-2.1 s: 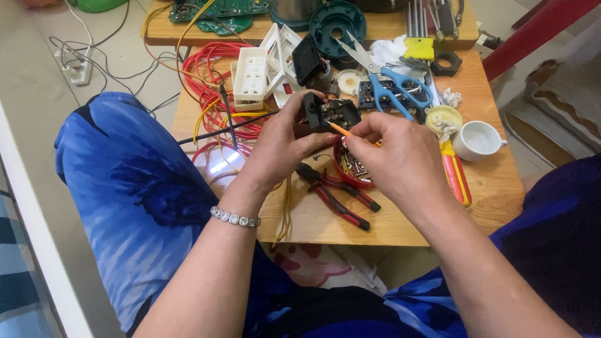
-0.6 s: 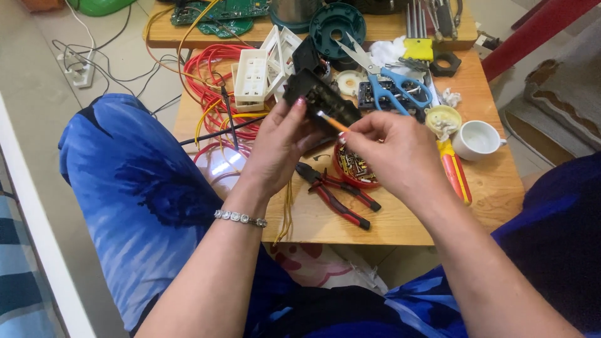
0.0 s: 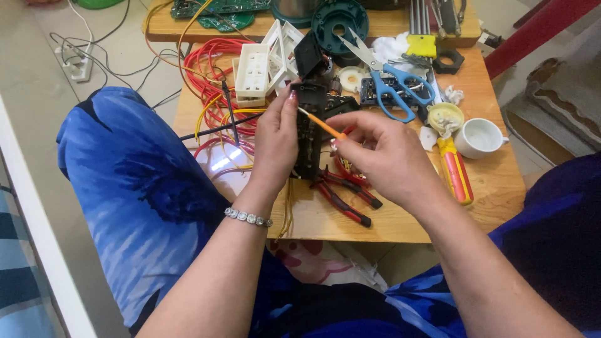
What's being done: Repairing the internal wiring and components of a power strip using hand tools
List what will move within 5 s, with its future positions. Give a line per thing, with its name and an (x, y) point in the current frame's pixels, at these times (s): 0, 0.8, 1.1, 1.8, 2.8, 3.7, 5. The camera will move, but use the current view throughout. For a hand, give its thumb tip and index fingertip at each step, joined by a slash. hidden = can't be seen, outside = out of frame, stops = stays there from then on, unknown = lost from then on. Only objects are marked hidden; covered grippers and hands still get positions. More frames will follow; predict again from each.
black power strip housing with metal contacts: (308, 130) (310, 136) (311, 139) (311, 137) (308, 133) (309, 132) (321, 153)
small orange screwdriver: (333, 131) (339, 136) (340, 143) (324, 138) (334, 135) (329, 132) (368, 151)
left hand: (289, 98)/(298, 82) (297, 102)/(303, 87) (300, 105)/(302, 92) (293, 103)/(299, 97) (295, 95)/(296, 97) (286, 101)/(296, 94) (329, 131)/(338, 139)
right hand: (344, 144)/(332, 123) (345, 142)/(336, 130) (340, 147)/(329, 135) (326, 148)/(317, 125) (336, 142)/(328, 122) (334, 140)/(323, 119) (379, 160)/(366, 151)

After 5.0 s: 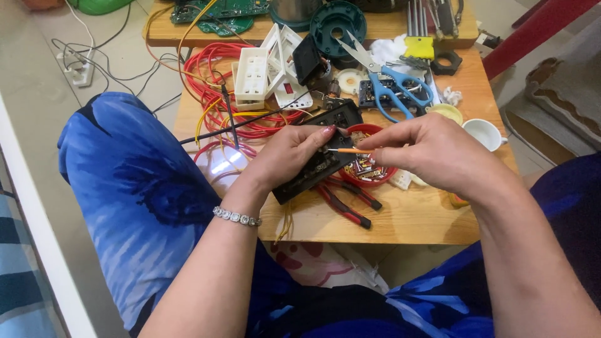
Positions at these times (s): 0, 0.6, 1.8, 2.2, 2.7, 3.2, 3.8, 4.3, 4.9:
black power strip housing with metal contacts: (319, 153) (312, 155) (315, 154) (319, 157) (315, 155) (315, 148) (314, 143) (314, 143) (305, 135)
small orange screwdriver: (366, 151) (355, 142) (350, 138) (359, 138) (376, 130) (356, 132) (350, 128) (353, 128) (351, 132)
left hand: (327, 131)/(336, 139) (316, 116)/(325, 136) (308, 115)/(320, 136) (317, 119)/(323, 122) (306, 115)/(320, 137) (308, 114)/(325, 123) (307, 103)/(308, 99) (308, 105)/(309, 98) (280, 101)/(282, 105)
right hand: (376, 160)/(364, 151) (362, 150)/(353, 139) (358, 146)/(348, 134) (365, 143)/(358, 135) (390, 138)/(379, 127) (365, 139)/(357, 128) (361, 136)/(347, 123) (360, 130)/(352, 116) (361, 139)/(350, 128)

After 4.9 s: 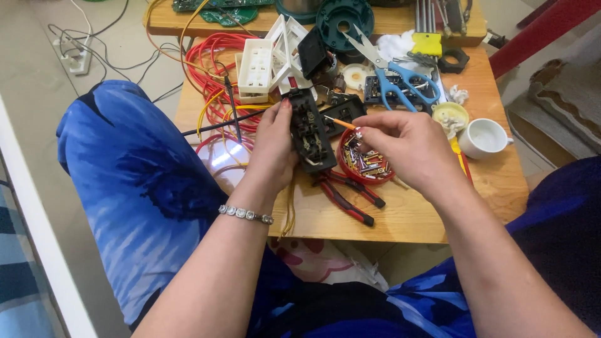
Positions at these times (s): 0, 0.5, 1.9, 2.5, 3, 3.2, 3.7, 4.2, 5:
black power strip housing with metal contacts: (309, 131) (316, 131) (320, 132) (319, 131) (312, 127) (314, 130) (314, 137) (302, 127) (295, 112)
small orange screwdriver: (358, 130) (355, 128) (352, 132) (355, 137) (358, 135) (359, 139) (354, 140) (396, 118) (383, 134)
left hand: (285, 96)/(286, 101) (292, 101)/(302, 102) (302, 104)/(304, 96) (310, 104)/(309, 89) (307, 98)/(320, 91) (312, 99)/(321, 94) (311, 111)/(319, 111) (275, 101)/(306, 111) (288, 101)/(288, 100)
right hand: (367, 137)/(357, 125) (365, 136)/(354, 126) (361, 138)/(351, 128) (362, 135)/(352, 132) (367, 134)/(359, 131) (368, 137)/(355, 137) (360, 144)/(350, 139) (397, 133)/(387, 108) (388, 145)/(385, 127)

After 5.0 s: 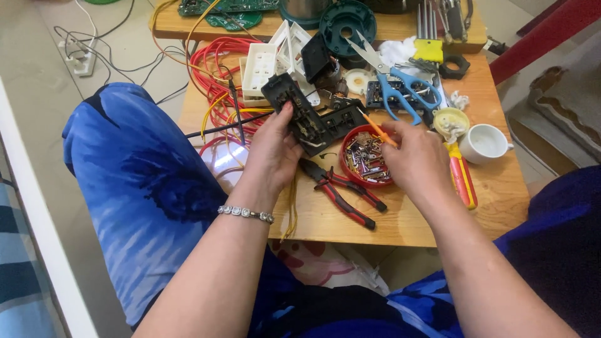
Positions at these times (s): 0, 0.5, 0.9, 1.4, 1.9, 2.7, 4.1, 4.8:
black power strip housing with metal contacts: (297, 114) (306, 109) (308, 109) (310, 107) (308, 109) (323, 111) (296, 110) (285, 103)
small orange screwdriver: (383, 135) (357, 127) (357, 127) (357, 127) (357, 127) (357, 127) (357, 127) (402, 132)
left hand: (290, 103)/(289, 102) (301, 101)/(300, 95) (297, 100)/(300, 98) (295, 99)/(302, 97) (310, 104)/(304, 102) (325, 114)/(320, 106) (286, 90)/(303, 113) (302, 95)/(285, 115)
right hand: (389, 147)/(385, 129) (342, 141)/(342, 146) (346, 143)/(341, 143) (347, 142)/(344, 145) (342, 142)/(340, 146) (350, 131)/(345, 132) (386, 138)/(386, 134) (406, 142)/(411, 136)

